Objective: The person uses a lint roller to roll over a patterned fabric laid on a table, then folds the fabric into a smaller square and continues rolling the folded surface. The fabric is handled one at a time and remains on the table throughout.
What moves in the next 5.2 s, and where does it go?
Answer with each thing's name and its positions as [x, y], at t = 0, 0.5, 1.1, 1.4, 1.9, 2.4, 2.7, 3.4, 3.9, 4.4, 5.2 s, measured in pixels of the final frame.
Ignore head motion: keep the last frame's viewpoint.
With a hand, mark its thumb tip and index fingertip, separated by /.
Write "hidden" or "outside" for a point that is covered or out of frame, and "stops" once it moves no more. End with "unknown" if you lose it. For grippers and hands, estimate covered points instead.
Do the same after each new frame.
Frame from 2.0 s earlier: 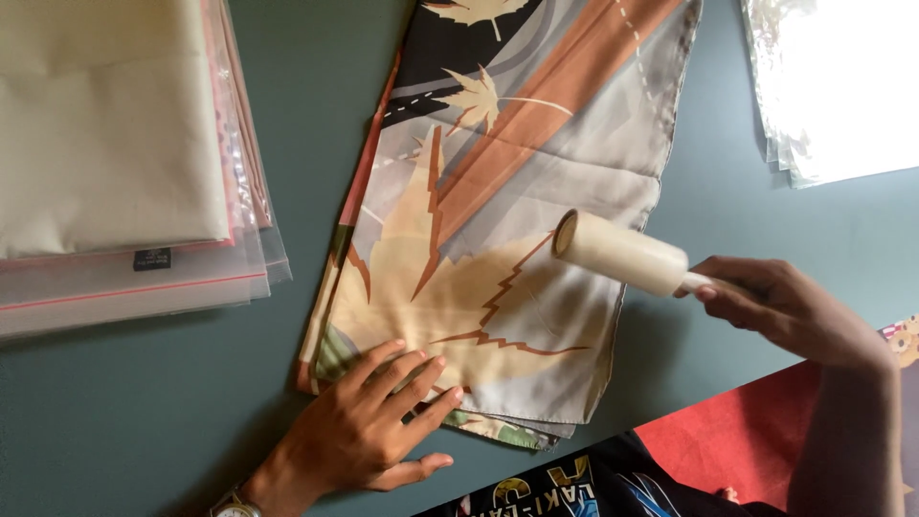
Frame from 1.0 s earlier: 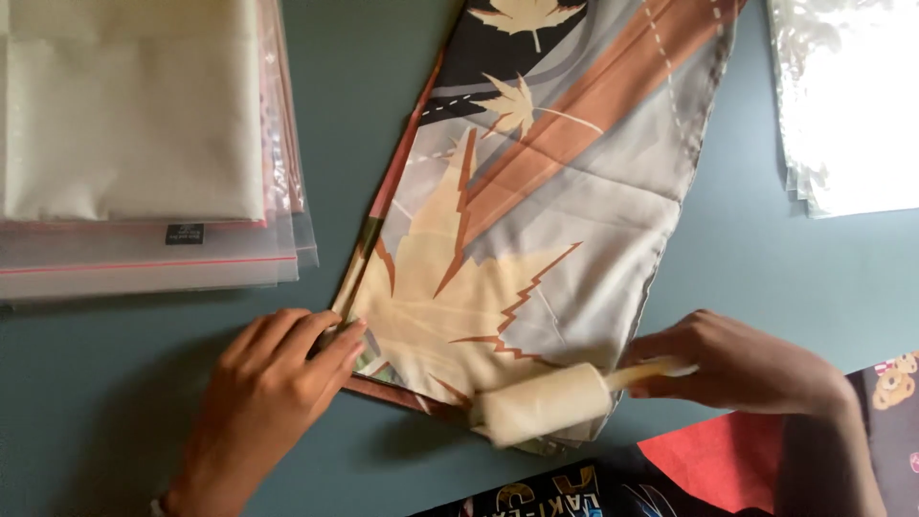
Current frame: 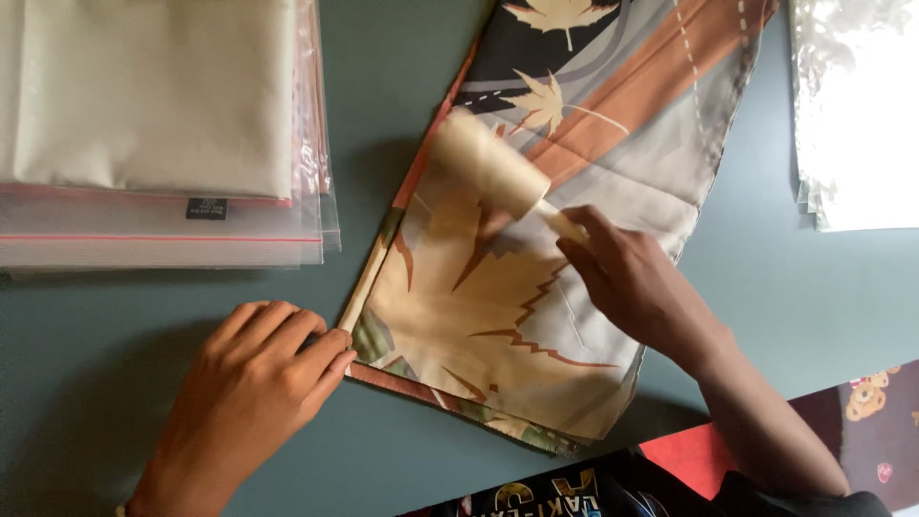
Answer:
white lint roller: [514, 184] [495, 260] [465, 410] [522, 233] [490, 289] [493, 332] [508, 314] [566, 261] [581, 396] [614, 385] [646, 317]
left hand: [344, 345]/[330, 353] [305, 348]/[299, 349] [327, 339]/[324, 323] [336, 338]/[334, 327] [368, 345]/[348, 353] [355, 346]/[337, 354] [351, 346]/[366, 333] [359, 344]/[355, 341] [404, 353]/[420, 338] [403, 343]/[411, 334] [403, 349]/[419, 334]
right hand: [562, 247]/[559, 229] [547, 321]/[523, 301] [539, 407]/[492, 374] [615, 304]/[569, 295] [577, 321]/[518, 307] [568, 352]/[530, 320] [590, 334]/[544, 314] [632, 319]/[594, 293] [638, 406]/[618, 394] [682, 393]/[652, 366] [700, 343]/[703, 371]

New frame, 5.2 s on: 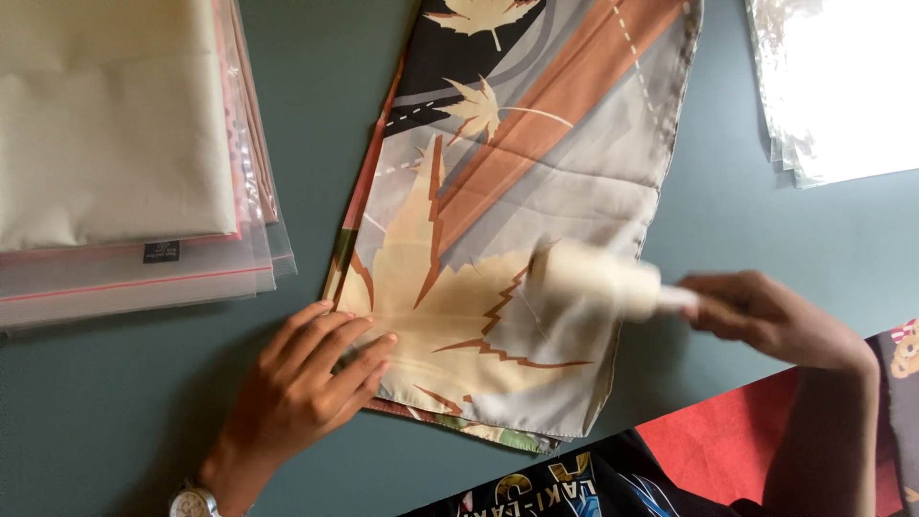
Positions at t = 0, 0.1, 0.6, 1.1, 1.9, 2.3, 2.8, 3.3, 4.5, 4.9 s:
white lint roller: [629, 286] [621, 275] [593, 381] [600, 289] [547, 220] [521, 186] [485, 188] [481, 236] [489, 183] [487, 186]
left hand: [378, 355]/[391, 338] [388, 362]/[397, 342] [386, 356]/[394, 348] [385, 357]/[394, 347] [376, 366]/[382, 354] [356, 357]/[370, 347] [331, 373]/[308, 385] [344, 369]/[298, 378] [352, 361]/[336, 342] [349, 354]/[333, 349]
right hand: [686, 306]/[693, 333] [676, 308]/[680, 327] [647, 383]/[627, 372] [651, 316]/[647, 333] [603, 270]/[585, 258] [572, 246]/[569, 221] [549, 239]/[537, 204] [550, 261]/[538, 229] [556, 229]/[553, 199] [553, 231]/[550, 201]

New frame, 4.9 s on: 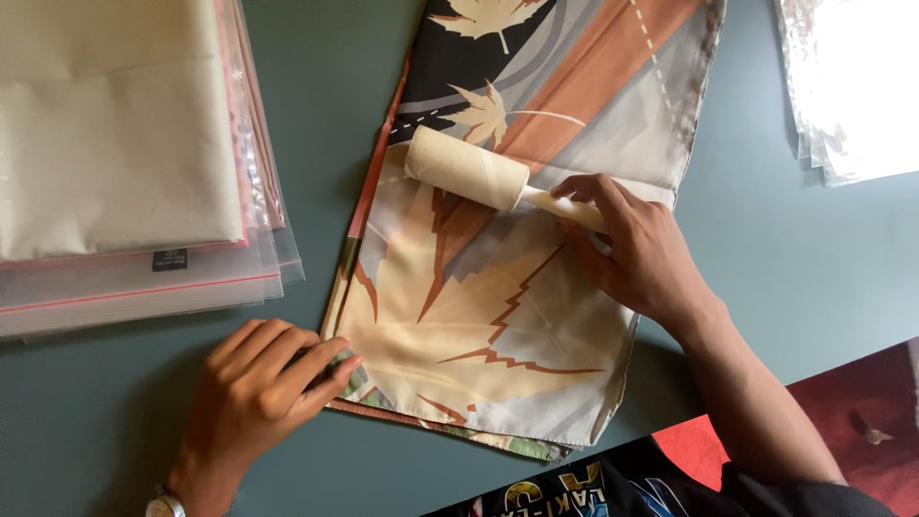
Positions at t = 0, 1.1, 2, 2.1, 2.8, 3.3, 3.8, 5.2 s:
left hand: [356, 353]/[340, 348] [353, 350]/[341, 353] [342, 380]/[351, 383] [340, 382]/[350, 389] [325, 388]/[331, 407] [301, 377]/[309, 396] [328, 357]/[337, 359] [344, 362]/[341, 353]

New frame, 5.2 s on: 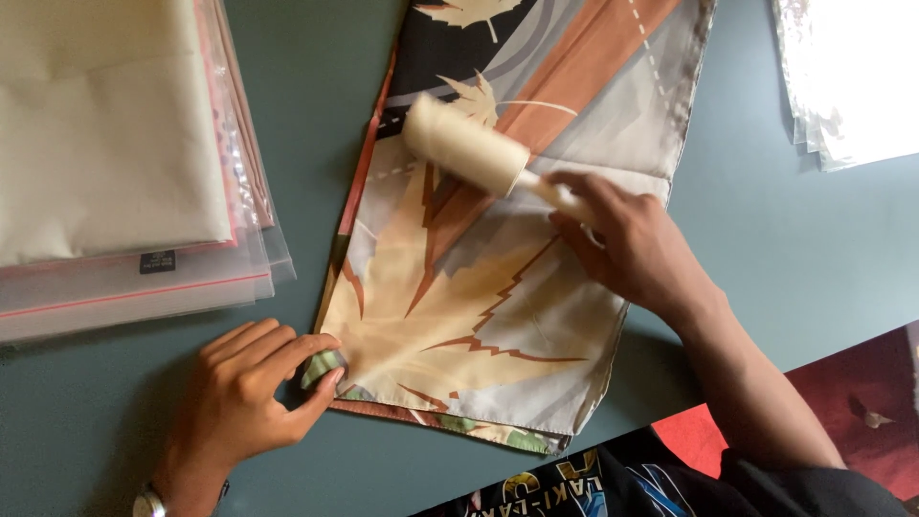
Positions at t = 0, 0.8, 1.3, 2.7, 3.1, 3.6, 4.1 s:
white lint roller: [495, 164] [444, 316] [445, 311] [443, 310] [459, 205] [474, 162] [472, 165]
left hand: [335, 360]/[332, 351] [373, 356]/[369, 306] [364, 339]/[371, 300] [362, 339]/[371, 297] [370, 352]/[359, 294] [368, 360]/[350, 334] [375, 380]/[351, 330]
right hand: [556, 222]/[551, 183] [517, 354]/[497, 306] [542, 364]/[556, 357] [512, 312]/[520, 314] [541, 239]/[537, 232] [548, 216]/[521, 177] [540, 215]/[519, 178]

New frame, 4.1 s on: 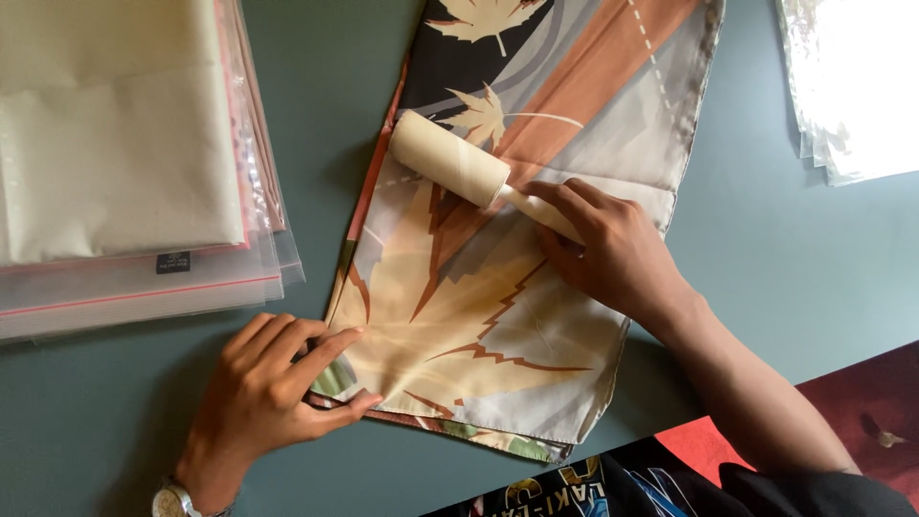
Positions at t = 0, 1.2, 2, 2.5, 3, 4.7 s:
white lint roller: [480, 177] [469, 294] [529, 434] [500, 303] [470, 204] outside
left hand: [380, 386]/[358, 336] [338, 372]/[313, 370] [352, 383]/[296, 392] [348, 369]/[339, 344] [347, 391]/[317, 383] [334, 358]/[349, 334]
right hand: [546, 227]/[525, 190] [547, 330]/[510, 302] [596, 437]/[557, 416] [578, 332]/[557, 313] [521, 255]/[517, 226] [585, 26]/[589, 20]

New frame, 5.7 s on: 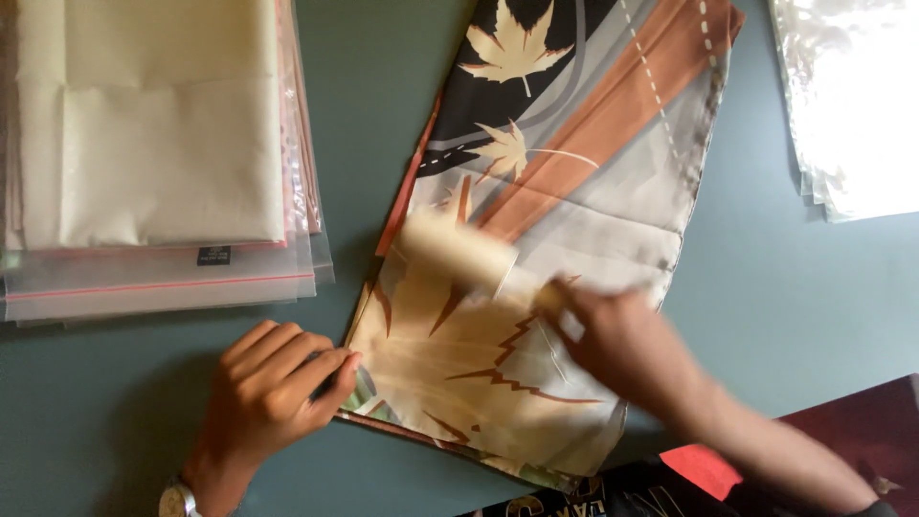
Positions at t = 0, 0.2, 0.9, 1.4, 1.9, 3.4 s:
white lint roller: [485, 267] [440, 372] [567, 351] [623, 421] [644, 388] [800, 44]
left hand: [355, 350]/[338, 365] [343, 355]/[325, 370] [431, 377]/[429, 345] [422, 357]/[426, 335] [421, 356]/[423, 333] [456, 392]/[457, 300]
right hand: [551, 316]/[547, 301] [516, 390]/[501, 362] [627, 383]/[617, 387] [676, 420]/[696, 427] [700, 403]/[707, 411] [828, 96]/[810, 109]

